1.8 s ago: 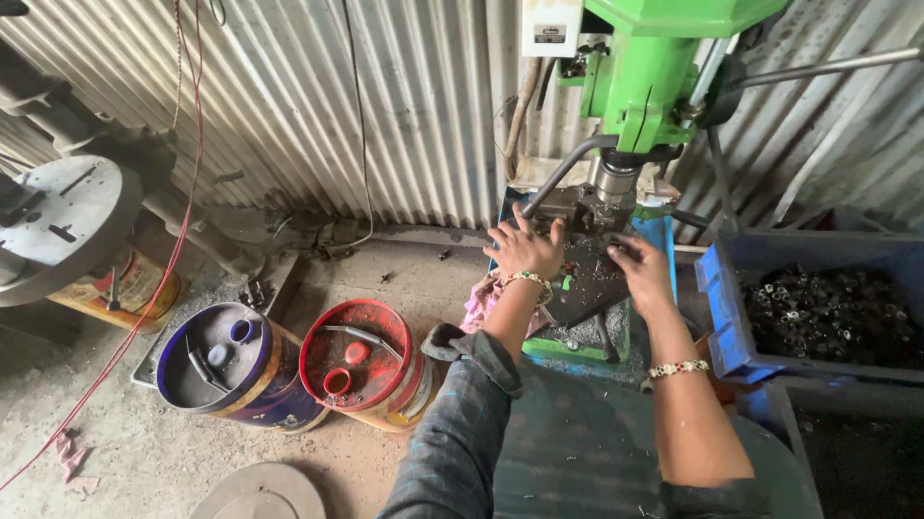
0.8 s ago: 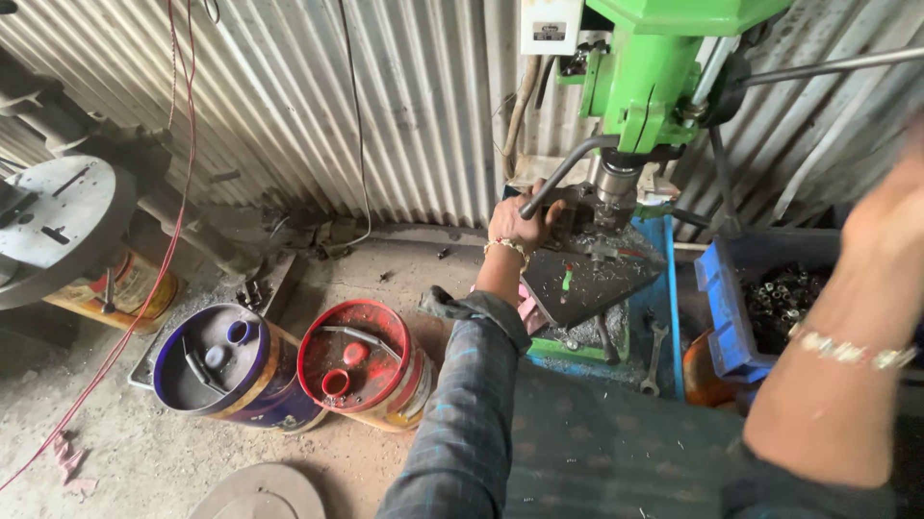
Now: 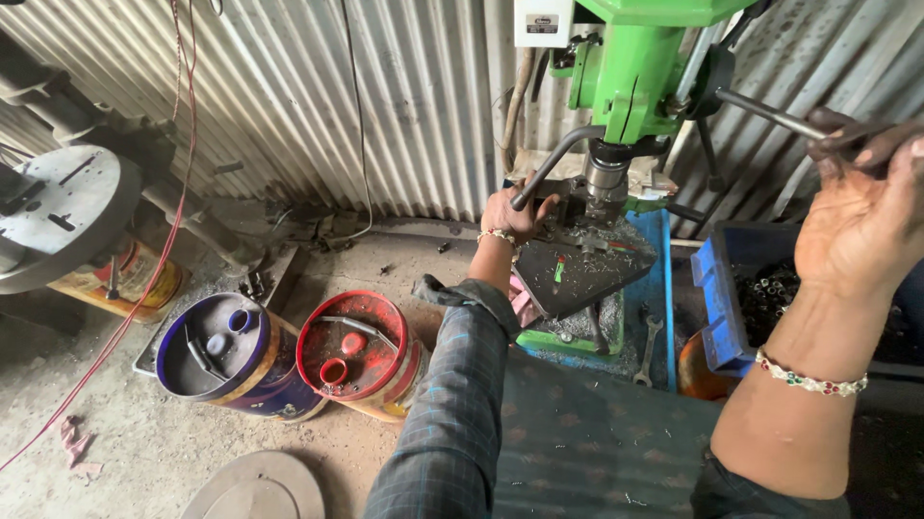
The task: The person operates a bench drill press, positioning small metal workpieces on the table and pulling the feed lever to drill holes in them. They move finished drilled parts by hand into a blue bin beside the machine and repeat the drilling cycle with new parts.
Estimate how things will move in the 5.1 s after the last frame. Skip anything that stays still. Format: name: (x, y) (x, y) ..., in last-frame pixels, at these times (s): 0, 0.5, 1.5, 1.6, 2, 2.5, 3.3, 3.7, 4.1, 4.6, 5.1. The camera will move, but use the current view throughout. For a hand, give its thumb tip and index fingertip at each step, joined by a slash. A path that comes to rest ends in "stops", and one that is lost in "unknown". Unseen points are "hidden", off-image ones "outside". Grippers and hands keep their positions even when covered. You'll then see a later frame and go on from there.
steel feed lever with black knob: (780, 118) (772, 125) (762, 137) (762, 138) (750, 157) (794, 60) stops
left hand: (558, 195)/(532, 167) (560, 195)/(532, 165) (561, 193)/(536, 165) (561, 193)/(535, 166) (559, 193)/(534, 165) (555, 220)/(510, 205) (554, 210)/(509, 204) (541, 206)/(490, 196) (525, 205)/(478, 187) (523, 211)/(478, 198) (536, 209)/(490, 201)
right hand: (913, 163)/(863, 183) (898, 180)/(847, 203) (873, 195)/(823, 222) (869, 198)/(822, 225) (858, 218)/(818, 235) (600, 223)/(614, 203) (812, 402)/(869, 407) (776, 469)/(812, 441) (745, 458)/(772, 436) (732, 468)/(749, 462) (736, 475)/(761, 472)

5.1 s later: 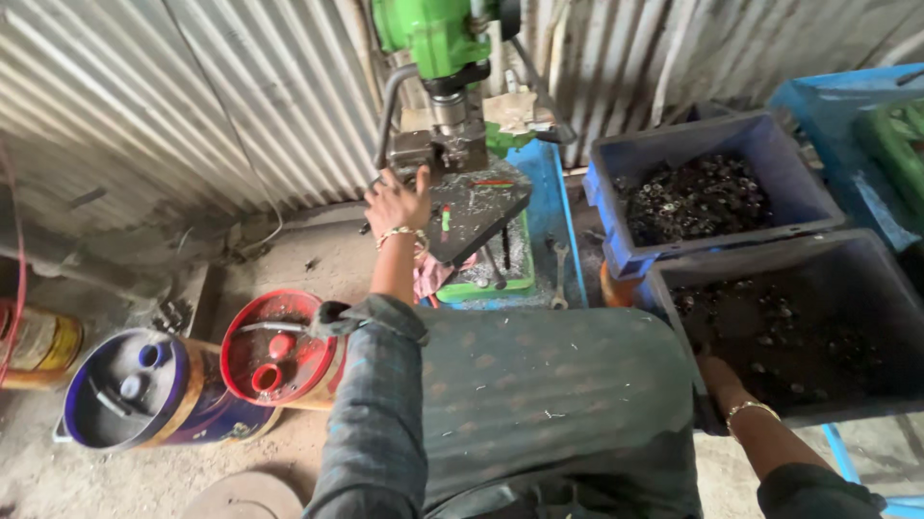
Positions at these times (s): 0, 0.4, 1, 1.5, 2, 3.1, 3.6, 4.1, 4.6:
handful of small metal parts: hidden (729, 338) (500, 193) (476, 196) (459, 197) stops
left hand: (424, 166)/(380, 169) (436, 165)/(393, 164) (448, 168)/(406, 172) (447, 170)/(405, 172) (420, 173)/(376, 173) (379, 181)/(339, 172) (382, 182)/(343, 175) (395, 179)/(351, 176) (425, 168)/(380, 165)
right hand: (658, 363)/(679, 355) (702, 336)/(732, 332) (490, 212)/(508, 180) (484, 204)/(492, 174) (523, 233)/(532, 209) (740, 317)/(825, 305) (686, 297)/(734, 282) (681, 303)/(692, 275) (656, 320)/(678, 277)

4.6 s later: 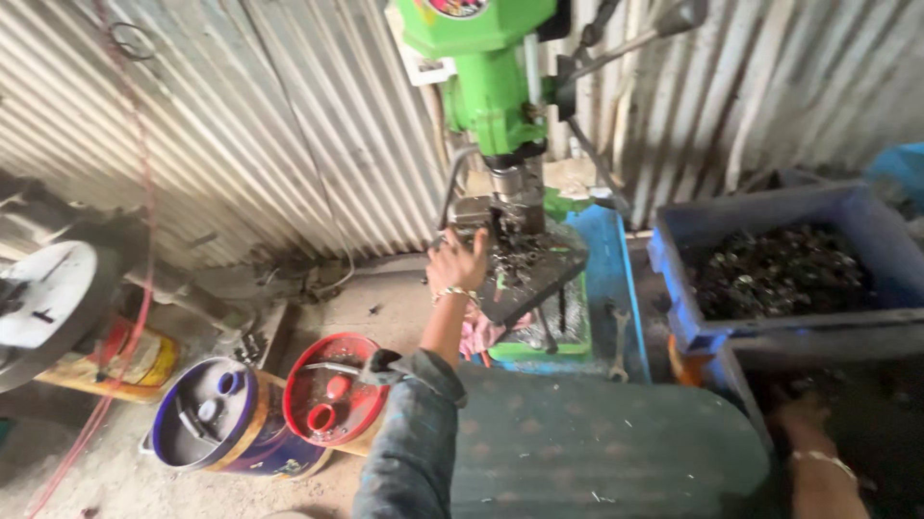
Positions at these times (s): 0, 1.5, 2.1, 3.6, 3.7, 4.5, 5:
handful of small metal parts: hidden (776, 406) (787, 412) (784, 405) (784, 406) (840, 428) (728, 298)
left hand: (485, 228)/(443, 223) (480, 232)/(439, 225) (481, 232)/(440, 227) (479, 232)/(438, 226) (480, 232)/(438, 226) (523, 338)/(499, 313) (573, 292)/(513, 271)
right hand: (734, 404)/(761, 357) (725, 410)/(729, 372) (741, 409)/(747, 376) (738, 404)/(740, 374) (738, 401)/(740, 371) (833, 380)/(867, 364) (725, 297)/(758, 275)

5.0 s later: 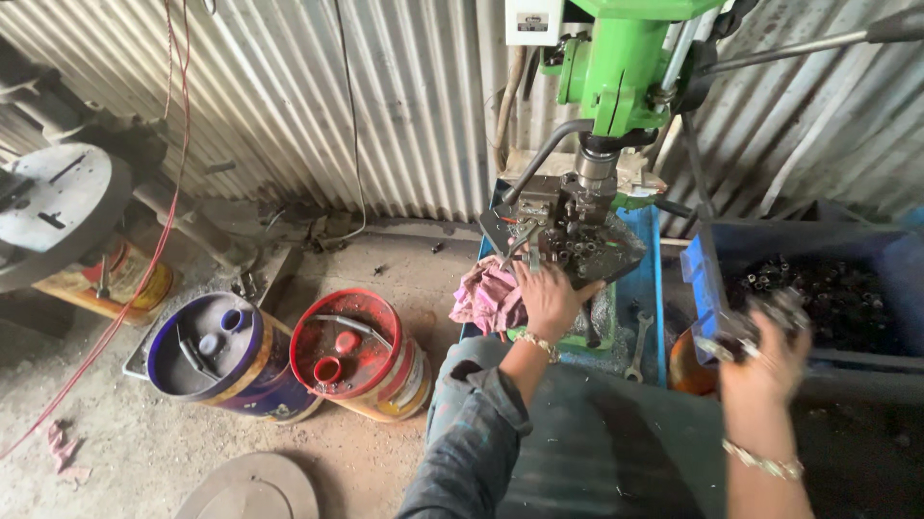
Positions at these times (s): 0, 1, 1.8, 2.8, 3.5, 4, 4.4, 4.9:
handful of small metal parts: (762, 320) (572, 240) (565, 248) (573, 249) stops
left hand: (603, 288)/(544, 256) (573, 265)/(543, 231) (574, 274)/(541, 243) (579, 261)/(543, 251) (561, 259)/(525, 241) (578, 260)/(536, 260) (575, 274)/(517, 257) (554, 355)/(513, 311)
right hand: (756, 318)/(792, 303) (595, 243)/(617, 206) (583, 251)/(597, 227) (589, 359)/(592, 355) (537, 373)/(515, 362) (548, 362)/(527, 349) (560, 354)/(552, 352) (514, 376)/(514, 377)

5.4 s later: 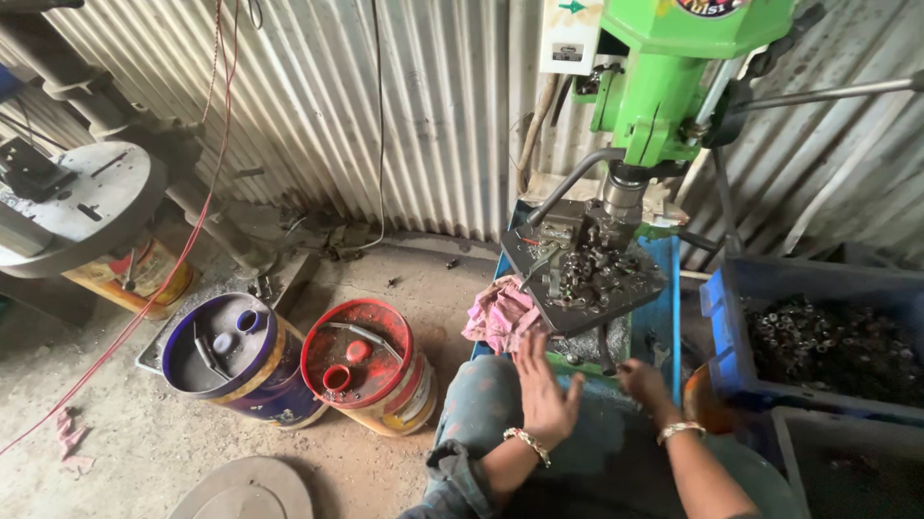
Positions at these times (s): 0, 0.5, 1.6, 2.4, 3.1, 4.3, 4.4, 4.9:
steel feed lever with black knob: (829, 94) (829, 94) (829, 94) (829, 94) (829, 94) (765, 151) (763, 152) (755, 158)
metal toggle clamp handle: (536, 270) hidden hidden hidden (523, 239) (518, 229) stops
left hand: (576, 374)/(536, 333) (567, 264)/(530, 231) (558, 230)/(511, 224) (562, 231)/(513, 223) (555, 215)/(525, 187) (563, 211)/(542, 196) stops
right hand: (597, 365)/(603, 360) (658, 286)/(657, 273) (607, 270)/(610, 260) (611, 250)/(616, 242) (757, 255)/(767, 259) (859, 192)/(872, 164) (859, 192)/(868, 166) (844, 207)/(854, 179)

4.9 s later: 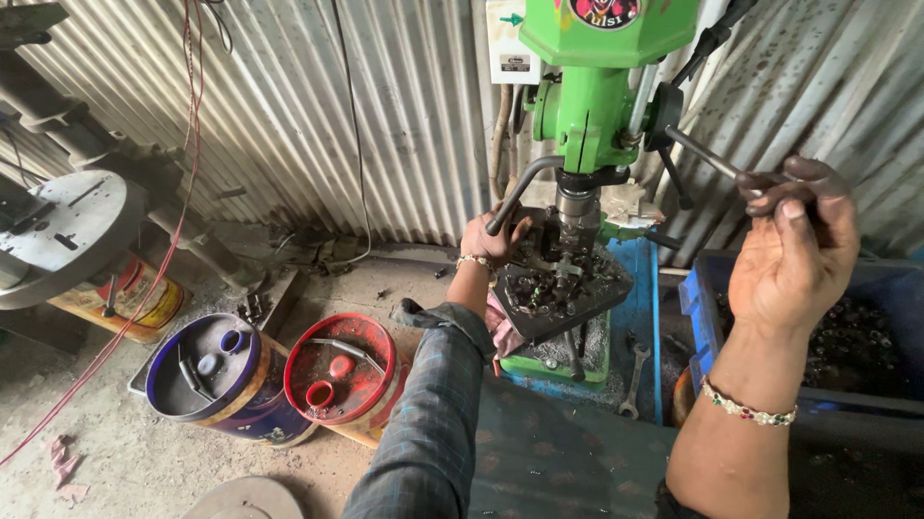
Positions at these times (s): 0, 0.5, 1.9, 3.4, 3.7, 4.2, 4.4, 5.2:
steel feed lever with black knob: (707, 157) (710, 163) (761, 96) stops
small dark metal workpiece: (569, 261) (569, 261) (598, 247) hidden hidden hidden hidden hidden
small dark metal workpiece: hidden hidden hidden hidden (592, 255) (594, 269) (590, 263) (576, 264)
left hand: (530, 220)/(514, 205) (533, 220)/(514, 207) (515, 233)/(477, 220) (532, 229)/(489, 218) (533, 229)/(489, 217) (534, 230)/(492, 219) (534, 230)/(491, 219) (547, 230)/(524, 203)
right hand: (788, 202)/(796, 174) (788, 213)/(795, 188) (596, 258)/(600, 235) (613, 254)/(615, 255) (586, 239)/(587, 241) (590, 244)/(585, 242) (587, 239)/(582, 235) (909, 174)/(907, 150)

